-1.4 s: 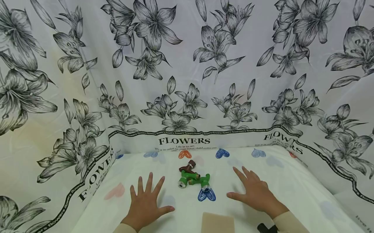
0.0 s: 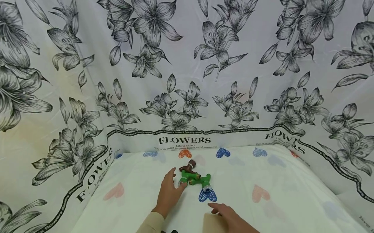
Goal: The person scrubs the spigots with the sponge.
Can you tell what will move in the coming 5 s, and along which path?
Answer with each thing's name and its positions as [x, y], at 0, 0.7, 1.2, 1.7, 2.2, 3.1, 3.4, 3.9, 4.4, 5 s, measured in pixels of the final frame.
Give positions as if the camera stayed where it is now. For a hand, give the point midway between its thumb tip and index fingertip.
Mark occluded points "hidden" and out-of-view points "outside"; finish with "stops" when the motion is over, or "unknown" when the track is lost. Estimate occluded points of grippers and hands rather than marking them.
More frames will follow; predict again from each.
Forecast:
green spigot: [188, 177] [186, 176] [180, 176] [196, 177] [197, 175] [204, 187] [202, 190] [199, 175] [199, 174] [206, 187]
beige sponge: [213, 224] [211, 223] [213, 215] [209, 196] [207, 194] [219, 180] [215, 184] [207, 194] [208, 193] [220, 179]
left hand: [176, 176] [178, 179] [171, 171] [185, 171] [191, 172] [194, 177] [194, 176] [193, 173] [193, 174] [196, 177]
right hand: [207, 220] [205, 226] [207, 214] [202, 195] [199, 193] [212, 177] [207, 182] [199, 194] [200, 193] [212, 178]

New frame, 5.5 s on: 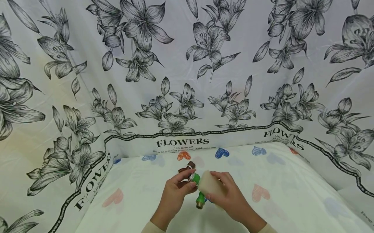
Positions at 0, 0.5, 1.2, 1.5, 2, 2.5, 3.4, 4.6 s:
green spigot: [200, 193] [195, 178] [200, 194] [201, 190] [196, 179] [194, 178] [200, 189] [195, 180]
beige sponge: [210, 186] [202, 197] [210, 185] [214, 182] [201, 199] [208, 194] [218, 181] [205, 197]
left hand: [191, 178] [189, 176] [190, 178] [191, 179] [189, 177] [184, 177] [189, 184] [185, 180]
right hand: [205, 184] [196, 196] [204, 185] [209, 181] [197, 198] [202, 193] [212, 179] [199, 197]

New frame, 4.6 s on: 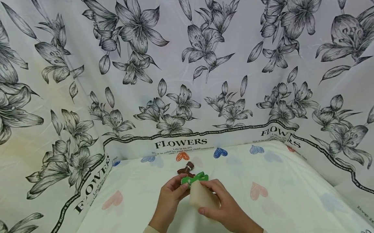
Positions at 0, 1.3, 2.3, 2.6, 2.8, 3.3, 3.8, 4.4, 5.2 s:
green spigot: [192, 179] [198, 188] [191, 181] [189, 185] [192, 188] [196, 188] [192, 179] [201, 173] [198, 189]
beige sponge: [202, 196] [215, 180] [202, 196] [205, 191] [208, 188] [211, 182] [199, 195] [197, 192] [213, 179]
left hand: [183, 180] [188, 184] [183, 182] [185, 184] [186, 185] [187, 185] [182, 181] [194, 192] [200, 193]
right hand: [196, 196] [210, 178] [196, 195] [199, 191] [202, 188] [206, 183] [194, 195] [191, 192] [207, 177]

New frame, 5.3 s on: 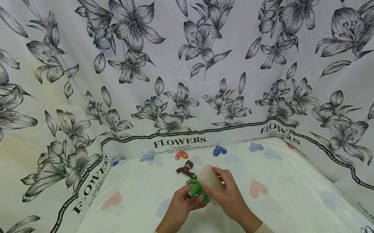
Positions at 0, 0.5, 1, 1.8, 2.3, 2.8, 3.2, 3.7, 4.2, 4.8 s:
green spigot: [196, 189] [199, 173] [188, 193] [190, 192] [198, 173] [194, 188] [190, 191] [189, 182] [188, 177] [193, 178]
beige sponge: [210, 180] [196, 192] [199, 187] [202, 185] [197, 191] [209, 179] [203, 186] [205, 189] [200, 193] [207, 189]
left hand: [198, 193] [192, 189] [195, 189] [195, 190] [191, 191] [197, 192] [196, 191] [190, 188] stops
right hand: [204, 178] [191, 191] [195, 186] [196, 185] [193, 190] [203, 178] [198, 185] [199, 188] [195, 191] [201, 184]

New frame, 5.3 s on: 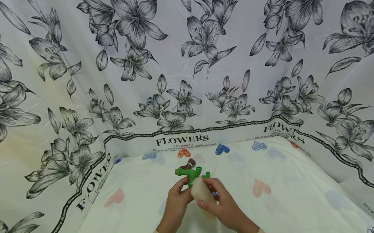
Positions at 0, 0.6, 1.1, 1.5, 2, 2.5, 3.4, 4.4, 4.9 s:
green spigot: [192, 174] [195, 178] [194, 175] [192, 175] [195, 179] [196, 180] [191, 183] [189, 183] [186, 183]
beige sponge: [202, 192] [208, 187] [204, 190] [202, 192] [208, 189] [210, 191] [207, 187] stops
left hand: [191, 183] [193, 185] [191, 183] [191, 184] [192, 186] [193, 188] [193, 190] [187, 184] [186, 184]
right hand: [197, 191] [202, 184] [199, 188] [196, 191] [201, 184] stops

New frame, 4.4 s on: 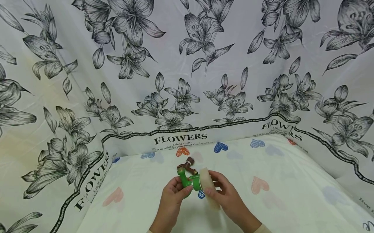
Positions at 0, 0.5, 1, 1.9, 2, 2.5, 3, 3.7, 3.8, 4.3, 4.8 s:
green spigot: [188, 181] [185, 181] [188, 180] [188, 180] [186, 179] [163, 174] [137, 195] [154, 199] stops
beige sponge: [208, 186] [205, 187] [208, 181] [207, 180] [206, 182] [208, 179] [218, 173] [222, 172] [223, 171] [228, 168] [232, 168]
left hand: [186, 183] [185, 182] [186, 181] [186, 181] [184, 180] [157, 175] [130, 193] [146, 195] [147, 189] [179, 163] [207, 179]
right hand: [202, 180] [200, 181] [202, 176] [201, 175] [200, 177] [203, 174] [214, 168] [218, 168] [218, 167] [224, 164] [228, 163]

